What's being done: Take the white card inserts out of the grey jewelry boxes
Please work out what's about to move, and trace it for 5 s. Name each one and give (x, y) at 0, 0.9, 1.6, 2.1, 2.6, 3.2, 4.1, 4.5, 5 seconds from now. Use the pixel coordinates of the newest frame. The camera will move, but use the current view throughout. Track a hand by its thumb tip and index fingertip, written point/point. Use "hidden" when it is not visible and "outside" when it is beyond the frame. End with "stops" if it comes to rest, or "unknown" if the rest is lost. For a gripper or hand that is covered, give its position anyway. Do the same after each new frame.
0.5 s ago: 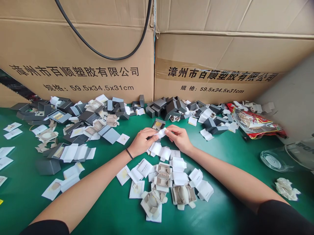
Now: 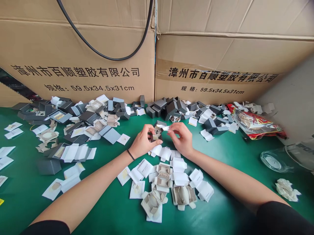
grey jewelry box: (158, 131) (161, 131) (159, 132) (159, 132) (158, 132) (152, 130) (145, 125) stops
small white folded insert: (165, 129) (159, 135) (156, 135) (156, 135) (155, 134) (152, 130) (146, 124) stops
flat white square card: (176, 155) (176, 155) (176, 155) (176, 155) (176, 155) (176, 155) (176, 155) (179, 148) (180, 149)
beige unfolded card insert: (153, 203) (153, 203) (153, 203) (153, 203) (153, 203) (153, 203) (153, 203) (153, 175) (152, 188)
beige unfolded card insert: (184, 195) (184, 195) (184, 195) (184, 195) (184, 195) (184, 195) (184, 195) (178, 182) (181, 193)
beige unfolded card insert: (163, 177) (163, 177) (163, 177) (163, 177) (163, 177) (163, 177) hidden hidden (164, 151)
white creased card insert: (180, 172) (180, 172) (180, 172) (180, 172) (180, 172) (180, 172) hidden hidden (179, 158)
white creased card insert: (142, 171) (142, 171) (142, 171) (142, 171) (142, 171) (142, 171) (139, 171) (146, 155) (147, 154)
left hand: (161, 141)/(153, 132) (160, 138)/(154, 132) (155, 139)/(156, 124) (155, 138)/(157, 126) (155, 138)/(157, 127) (154, 134)/(152, 125) (149, 128)/(144, 120) stops
right hand: (170, 131)/(169, 132) (160, 140)/(160, 145) (159, 146)/(157, 143) (161, 139)/(158, 132) (160, 139)/(157, 132) (160, 149)/(153, 145) (157, 191)/(144, 177) (156, 158)/(149, 160) (153, 198)/(140, 181)

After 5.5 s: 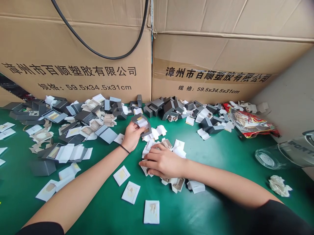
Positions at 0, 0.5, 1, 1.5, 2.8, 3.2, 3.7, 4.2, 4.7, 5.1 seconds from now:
grey jewelry box: (142, 124) (141, 124) (142, 124) (145, 127) (151, 133) (152, 134) (152, 134) (156, 135) (158, 138) (159, 140)
small white folded insert: (143, 123) (142, 123) (143, 124) (146, 126) (151, 133) (152, 132) (152, 133) (155, 135) (158, 138) (158, 139)
flat white square card: (179, 146) (177, 143) (176, 140) (175, 139) (162, 140) (161, 137) (163, 138) (167, 137) (164, 133) hidden
beige unfolded card insert: (149, 181) (149, 171) stops
beige unfolded card insert: (165, 145) (163, 147) (157, 156) stops
white creased card insert: (180, 153) (172, 161) (177, 157) (176, 164) stops
white creased card insert: (196, 186) (196, 182) (194, 174) (192, 175) stops
white creased card insert: (148, 150) (142, 158) stops
left hand: (147, 127)/(143, 120) (146, 127)/(143, 120) (147, 127)/(143, 120) (149, 131)/(147, 123) (153, 138)/(153, 128) (152, 130)/(154, 127) (153, 130)/(154, 127) (154, 132)/(157, 128) (156, 135)/(158, 130) (157, 135)/(157, 134)
right hand: (148, 173)/(140, 165) (175, 155)/(167, 143) (186, 147)/(176, 143) (174, 142)/(169, 139) (164, 136)/(159, 135) (163, 137)/(157, 137) (163, 136)/(160, 132) (165, 135)/(163, 133) (163, 134)/(161, 133) (163, 135)/(160, 134)

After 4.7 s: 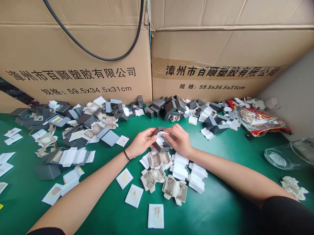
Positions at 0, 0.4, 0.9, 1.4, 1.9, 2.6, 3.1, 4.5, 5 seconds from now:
grey jewelry box: (160, 140) (161, 141) (164, 145) (162, 147) (148, 135) (152, 146) (153, 150) (149, 143) (150, 144)
small white folded insert: (160, 139) (160, 141) (162, 144) (161, 147) (149, 136) (153, 145) (156, 151) (151, 143) (151, 144)
small white folded insert: hidden hidden hidden hidden hidden (171, 133) (165, 136) (160, 132) (160, 134)
flat white square card: (166, 134) hidden hidden hidden (147, 129) hidden hidden hidden hidden
left hand: (158, 136)/(160, 131) (159, 136)/(159, 135) (161, 141)/(160, 138) (162, 143)/(158, 140) (150, 128)/(148, 128) (157, 137)/(159, 135) (160, 143)/(161, 144) (153, 133)/(155, 133) (155, 135)/(157, 134)
right hand: (165, 135)/(163, 134) (166, 136)/(162, 135) (165, 136)/(164, 132) (162, 138)/(162, 134) (160, 141)/(158, 137) (167, 130)/(166, 126) (166, 132)/(164, 126) (161, 140)/(160, 129) (161, 140)/(158, 131)

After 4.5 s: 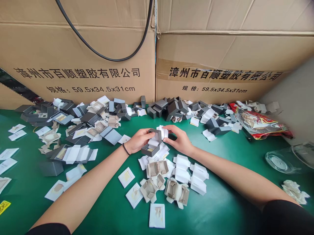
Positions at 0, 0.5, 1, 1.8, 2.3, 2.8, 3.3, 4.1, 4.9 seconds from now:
grey jewelry box: (152, 143) (152, 144) (154, 140) (152, 134) (156, 136) (154, 136) (155, 137) (152, 134) (153, 134)
small white folded insert: (154, 143) (154, 144) (154, 140) (152, 136) hidden hidden hidden hidden hidden
small white folded insert: (163, 133) (163, 134) (167, 128) (166, 128) (167, 128) (161, 136) (162, 140) (158, 138) (157, 137)
left hand: (156, 133)/(158, 133) (158, 135)/(159, 134) (155, 131)/(155, 131) (151, 128)/(151, 121) (159, 135)/(157, 127) (161, 140)/(157, 129) (162, 141)/(158, 131) (158, 136)/(156, 128) (158, 137)/(157, 128)
right hand: (163, 140)/(162, 129) (164, 140)/(160, 131) (168, 133)/(168, 123) (167, 135)/(165, 125) (169, 135)/(167, 125) (163, 143)/(159, 133) (162, 146)/(158, 137) (161, 147)/(163, 140) (161, 146)/(160, 143)

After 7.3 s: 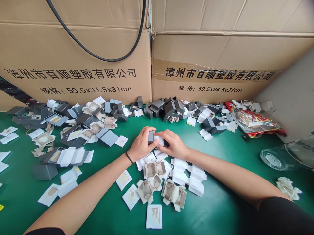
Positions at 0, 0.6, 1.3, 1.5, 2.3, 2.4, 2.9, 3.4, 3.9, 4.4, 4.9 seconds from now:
right hand: (158, 145)/(155, 137) (160, 144)/(156, 143) (160, 145)/(156, 144) (159, 146)/(156, 144) (158, 146)/(155, 143) (159, 146)/(154, 142) (157, 148)/(159, 148) (157, 148)/(159, 149) (157, 149)/(156, 146) (157, 149)/(157, 146) (158, 143)/(157, 133)

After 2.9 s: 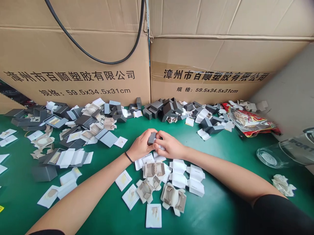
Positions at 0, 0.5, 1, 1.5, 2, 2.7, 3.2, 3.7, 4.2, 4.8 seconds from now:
left hand: (160, 145)/(157, 134) (160, 145)/(156, 135) (159, 142)/(155, 133) (158, 141)/(154, 133) (154, 142)/(157, 136) (156, 144)/(162, 142) (156, 144)/(162, 143) (157, 144)/(160, 146) (154, 140)/(158, 138) (153, 141)/(158, 139)
right hand: (157, 148)/(158, 149) (156, 148)/(159, 150) (156, 149)/(155, 146) (156, 149)/(157, 147) (157, 144)/(156, 133) (158, 141)/(158, 137) (158, 140)/(157, 138) (158, 144)/(157, 137) (157, 142)/(157, 133) (158, 143)/(156, 132)

